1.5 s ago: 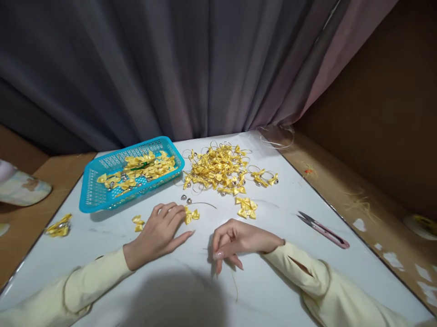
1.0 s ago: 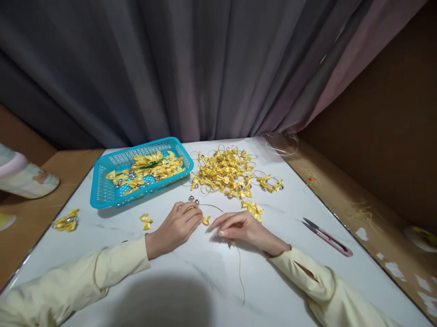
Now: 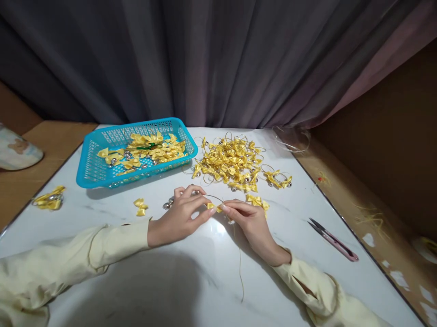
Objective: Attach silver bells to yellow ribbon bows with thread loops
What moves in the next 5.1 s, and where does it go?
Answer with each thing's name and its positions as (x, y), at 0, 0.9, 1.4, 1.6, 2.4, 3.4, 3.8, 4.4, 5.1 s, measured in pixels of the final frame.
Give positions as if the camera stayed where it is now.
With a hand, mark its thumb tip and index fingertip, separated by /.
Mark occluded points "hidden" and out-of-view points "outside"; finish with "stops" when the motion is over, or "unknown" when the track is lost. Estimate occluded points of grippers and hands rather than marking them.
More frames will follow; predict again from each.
yellow ribbon bow: (214, 208) (216, 216) (215, 209) (214, 208) (215, 211) (217, 218) (216, 223) (217, 221) (216, 211)
left hand: (213, 209)/(213, 210) (219, 215)/(215, 233) (216, 207)/(209, 223) (215, 205)/(206, 221) (209, 213)/(204, 228) (208, 224)/(220, 219) (216, 222)/(210, 237) (218, 219)/(209, 234) (214, 210)/(205, 225)
right hand: (222, 207)/(220, 211) (221, 211)/(218, 215) (228, 216)/(223, 217) (221, 221)/(217, 222) (222, 214)/(218, 216) (227, 222)/(218, 227) (225, 221)/(221, 230) (221, 220)/(223, 229) (229, 210)/(226, 214)

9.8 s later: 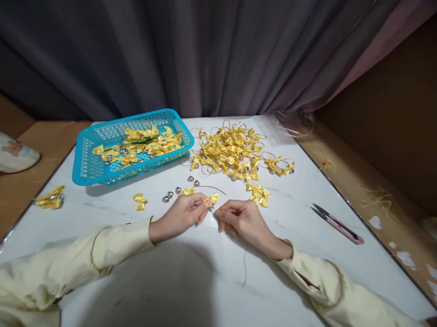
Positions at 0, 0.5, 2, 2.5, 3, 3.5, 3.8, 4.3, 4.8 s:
thin gold thread: (244, 257) (245, 259) (245, 264) (248, 266) (250, 264) (250, 266) (248, 266) stops
left hand: (213, 202)/(203, 217) (212, 204)/(202, 220) (214, 206)/(204, 226) (214, 205)/(211, 212) (211, 197)/(216, 207) (214, 203)/(217, 206) (212, 206)/(216, 210) (211, 210)/(216, 219) (211, 210)/(216, 216)
right hand: (217, 211)/(220, 224) (218, 212)/(220, 226) (219, 210)/(218, 222) (227, 210)/(220, 213) (228, 217)/(216, 201) (225, 217)/(215, 210) (218, 214)/(221, 223) (217, 220)/(220, 231) (217, 217)/(218, 228)

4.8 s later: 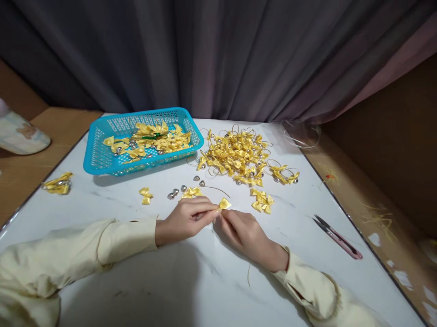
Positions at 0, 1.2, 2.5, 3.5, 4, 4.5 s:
yellow ribbon bow: (223, 205) (222, 205) (224, 229) (226, 230) (226, 228) (227, 224)
thin gold thread: (249, 270) (249, 275) (249, 258) (249, 253) (270, 188) (263, 188)
left hand: (217, 211)/(221, 217) (220, 209)/(219, 216) (227, 231)/(218, 238) (227, 230)/(224, 235) (226, 232)/(220, 237) (226, 221)/(213, 232)
right hand: (222, 218)/(223, 229) (221, 225)/(220, 236) (223, 217)/(228, 199) (220, 218)/(237, 234) (290, 163)/(299, 186) (285, 164)/(271, 165)

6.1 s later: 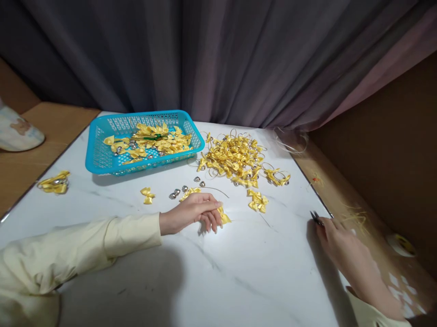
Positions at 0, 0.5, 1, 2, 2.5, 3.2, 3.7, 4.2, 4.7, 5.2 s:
pink thread snips: (321, 225) (333, 222) (252, 214) (236, 218) stops
right hand: (317, 224)/(316, 230) (333, 224)/(331, 226) (243, 222)/(256, 221) (231, 225)/(245, 227) stops

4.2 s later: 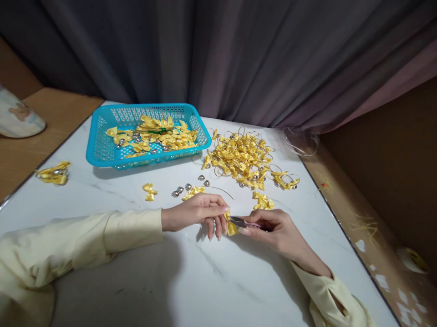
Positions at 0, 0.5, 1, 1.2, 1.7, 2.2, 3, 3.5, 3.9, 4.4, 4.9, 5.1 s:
pink thread snips: (247, 224) (247, 225) (246, 224) (246, 224) (247, 224) (245, 223) (246, 223) (248, 223) (329, 198) (357, 227) (351, 225) (368, 237)
left hand: (233, 208)/(226, 216) (232, 209)/(226, 216) (233, 209)/(226, 216) (233, 208)/(226, 216) (234, 209)/(226, 216) (232, 207)/(226, 216) (232, 208)/(226, 215) (233, 207)/(226, 215) (233, 214)/(227, 223) (234, 217)/(230, 225) (235, 218)/(227, 221) (233, 222)/(226, 222)
right hand: (240, 229)/(249, 233) (239, 228)/(249, 234) (239, 228)/(248, 234) (239, 226)/(248, 232) (239, 227)/(248, 232) (236, 226)/(244, 230) (237, 225)/(244, 229) (237, 226)/(245, 231) (316, 200)/(321, 205) (347, 222)/(348, 226) (350, 223)/(349, 227) (304, 233)/(291, 239)

